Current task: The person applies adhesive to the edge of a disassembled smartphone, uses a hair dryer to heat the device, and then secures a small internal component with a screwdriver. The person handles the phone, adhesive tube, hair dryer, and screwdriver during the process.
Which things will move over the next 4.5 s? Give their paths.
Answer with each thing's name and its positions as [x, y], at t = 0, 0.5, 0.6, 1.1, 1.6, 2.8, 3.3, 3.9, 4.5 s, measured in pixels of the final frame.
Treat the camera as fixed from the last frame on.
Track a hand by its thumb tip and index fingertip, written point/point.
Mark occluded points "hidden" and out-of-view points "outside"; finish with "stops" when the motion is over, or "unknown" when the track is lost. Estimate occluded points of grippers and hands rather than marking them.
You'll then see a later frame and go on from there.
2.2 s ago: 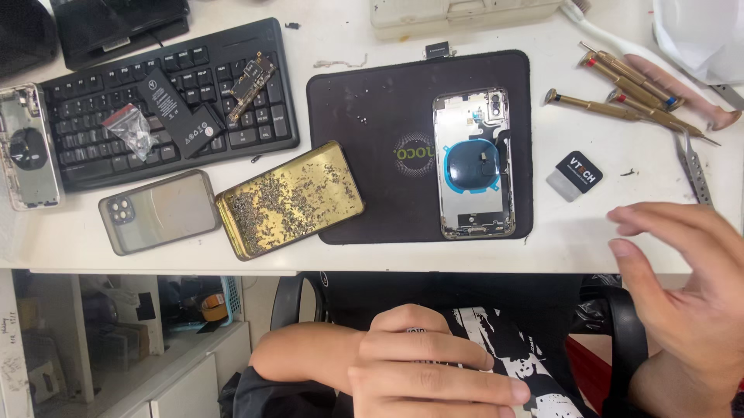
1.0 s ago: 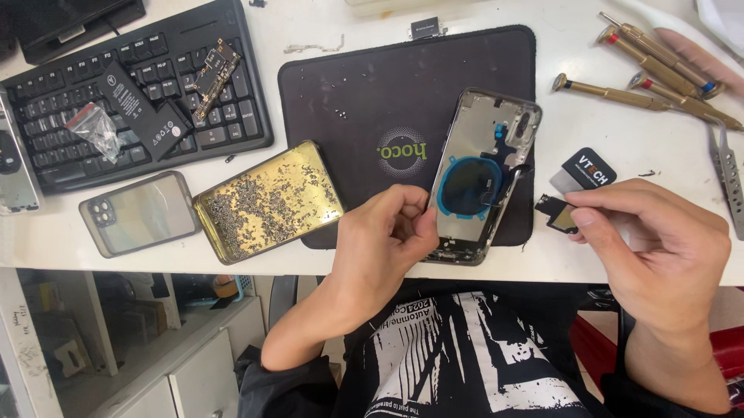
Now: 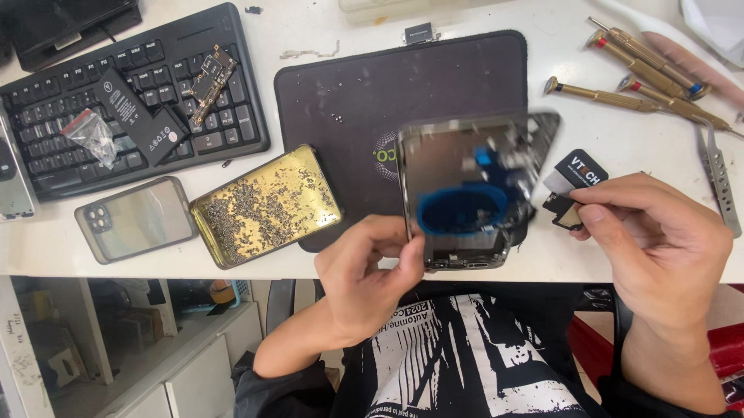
open smartphone housing with blue-ringed coil: [467, 192] [456, 170] [458, 171] [471, 165] [468, 166] [443, 168] stops
small black speaker module: [565, 210] [537, 212] [540, 223] [604, 212] [598, 210] hidden [583, 180] stops
left hand: [418, 238]/[410, 226] [424, 207]/[425, 200] [427, 204]/[426, 202] [444, 194]/[424, 203] [443, 204]/[431, 209] [509, 278]/[513, 267] [624, 367]/[646, 363] [704, 410]/[723, 407] [603, 408]/[610, 402]
right hand: [585, 207]/[586, 191] [562, 212]/[555, 194] [564, 216]/[546, 199] [625, 213]/[626, 189] [612, 201]/[619, 177] [552, 243]/[540, 205] outside [674, 163]/[672, 152] [741, 355]/[741, 345]

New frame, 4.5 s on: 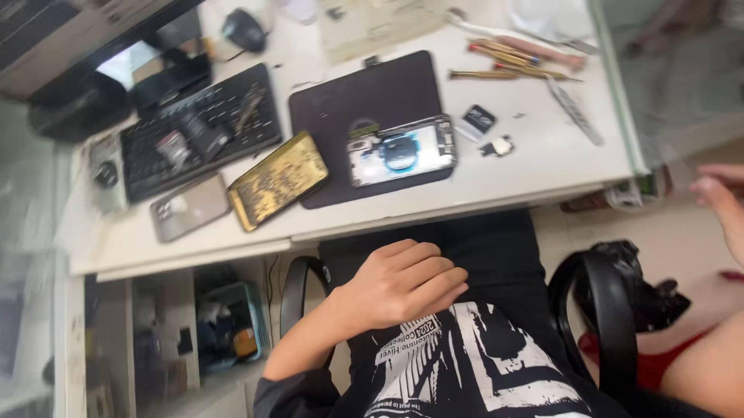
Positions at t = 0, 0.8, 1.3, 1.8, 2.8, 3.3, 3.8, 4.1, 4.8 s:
open smartphone housing with blue-ringed coil: [400, 152] [400, 152] [400, 152] [400, 152] [400, 152] [400, 152] [400, 152] [400, 152] [259, 215]
black and green adhesive tube: hidden hidden hidden [276, 84] outside outside outside outside [295, 59]
black tube cap with pin: hidden hidden hidden [210, 142] [229, 71] [222, 69] [263, 62] [240, 76] [240, 76]
left hand: [465, 286]/[459, 276] [524, 260]/[530, 246] [372, 243]/[353, 220] [236, 147]/[211, 128] [233, 62]/[226, 50] [225, 68]/[236, 76] [267, 71]/[256, 62] [266, 213]/[206, 140] [247, 258]/[165, 189]
right hand: [708, 190]/[708, 181] [551, 91]/[557, 78] unknown

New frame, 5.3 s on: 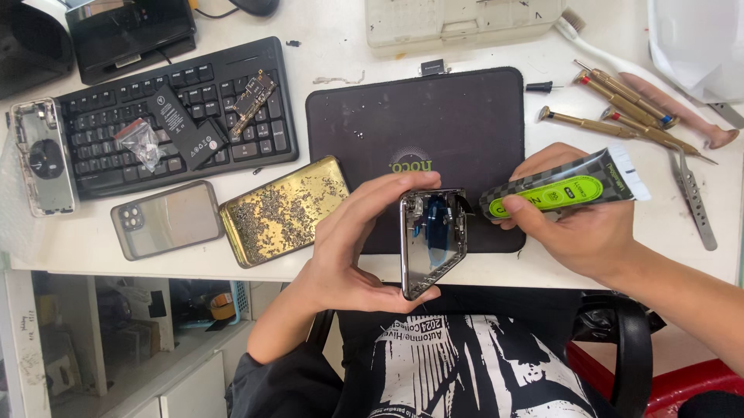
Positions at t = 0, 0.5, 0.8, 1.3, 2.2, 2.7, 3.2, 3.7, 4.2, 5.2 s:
black and green adhesive tube: [556, 190] [538, 194] stops
right hand: [506, 201]/[517, 190] [490, 196]/[503, 187] [489, 196]/[503, 185] [487, 196]/[501, 187] [488, 198]/[499, 188] [485, 200]/[498, 188] [482, 202]/[495, 192] [483, 203]/[497, 193] [483, 206]/[495, 196] [485, 201]/[497, 190]

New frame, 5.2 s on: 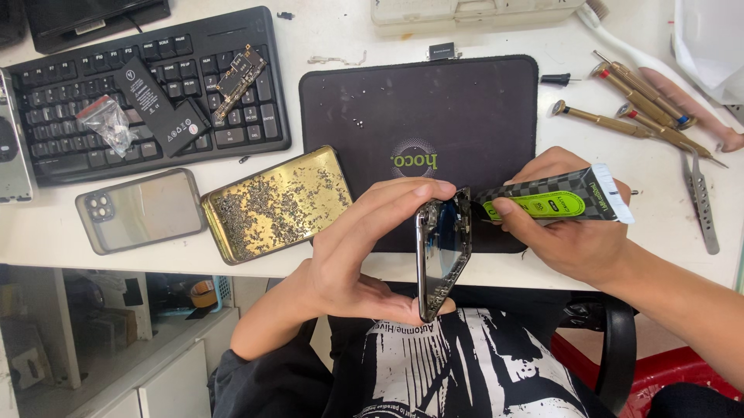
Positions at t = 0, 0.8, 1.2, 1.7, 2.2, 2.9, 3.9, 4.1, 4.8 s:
left hand: [448, 314]/[427, 190] [449, 314]/[428, 191] [448, 314]/[427, 190] [444, 318]/[425, 189] [438, 322]/[425, 190] stops

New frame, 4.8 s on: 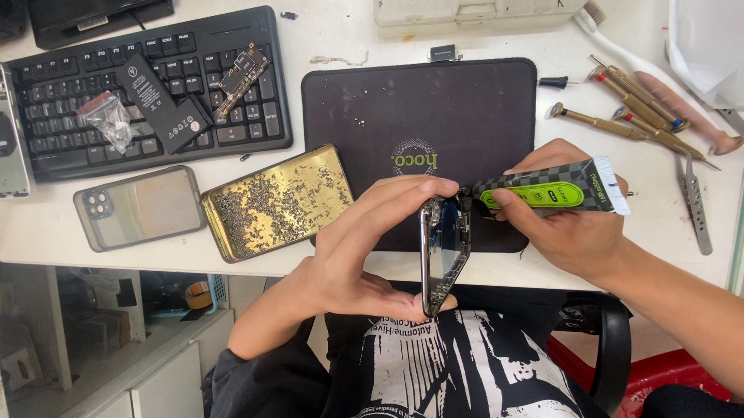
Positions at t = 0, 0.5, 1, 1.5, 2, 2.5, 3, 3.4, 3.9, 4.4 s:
open smartphone housing with blue-ringed coil: [446, 250] [444, 251] [433, 243] [449, 233] [454, 221] [467, 238] stops
black and green adhesive tube: [550, 190] [554, 192] [626, 190] outside [735, 213] [553, 269] [454, 280] [479, 276] [484, 277] [477, 279]
black tube cap with pin: [553, 81] [553, 81] [553, 81] [553, 81] [553, 81] [553, 81] [553, 81] [551, 77] [558, 266] [534, 253]
left hand: [438, 320]/[429, 187] [435, 322]/[428, 185] [430, 295]/[409, 176] [403, 273]/[392, 187] [410, 272]/[391, 182] [513, 357]/[503, 252] [489, 322]/[494, 233] [504, 307]/[506, 242] [505, 309]/[493, 260] [497, 311]/[478, 264]
right hand: [497, 194]/[511, 179] [499, 192]/[514, 178] [559, 178]/[578, 171] [721, 191]/[720, 183] [695, 203]/[692, 192] [592, 277]/[537, 265] [604, 105]/[618, 79] [562, 85]/[570, 81] [576, 272]/[560, 246] [556, 255]/[529, 239]

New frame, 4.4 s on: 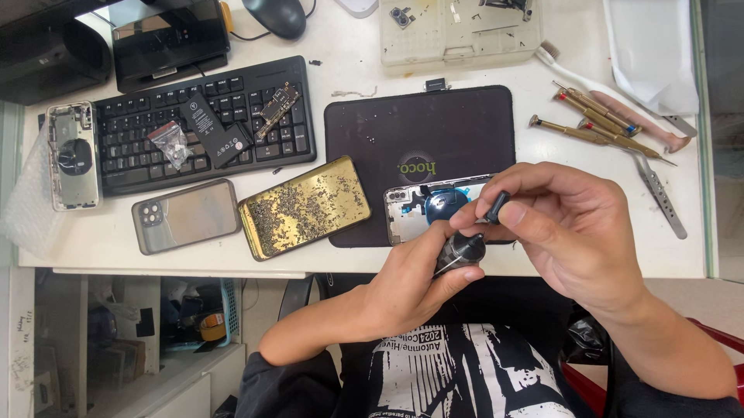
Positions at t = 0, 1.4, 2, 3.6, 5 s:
open smartphone housing with blue-ringed coil: [443, 206] [443, 206] [443, 206] [390, 296] [190, 375]
black and green adhesive tube: [462, 252] [464, 258] [483, 273] hidden hidden
left hand: [479, 276]/[463, 242] [480, 284]/[471, 249] [482, 293]/[479, 236] [380, 294]/[339, 246] [240, 370]/[173, 332]
right hand: [513, 207]/[492, 197] [517, 220]/[498, 202] [503, 255]/[514, 256] [611, 242]/[602, 239] [365, 173]/[366, 171]

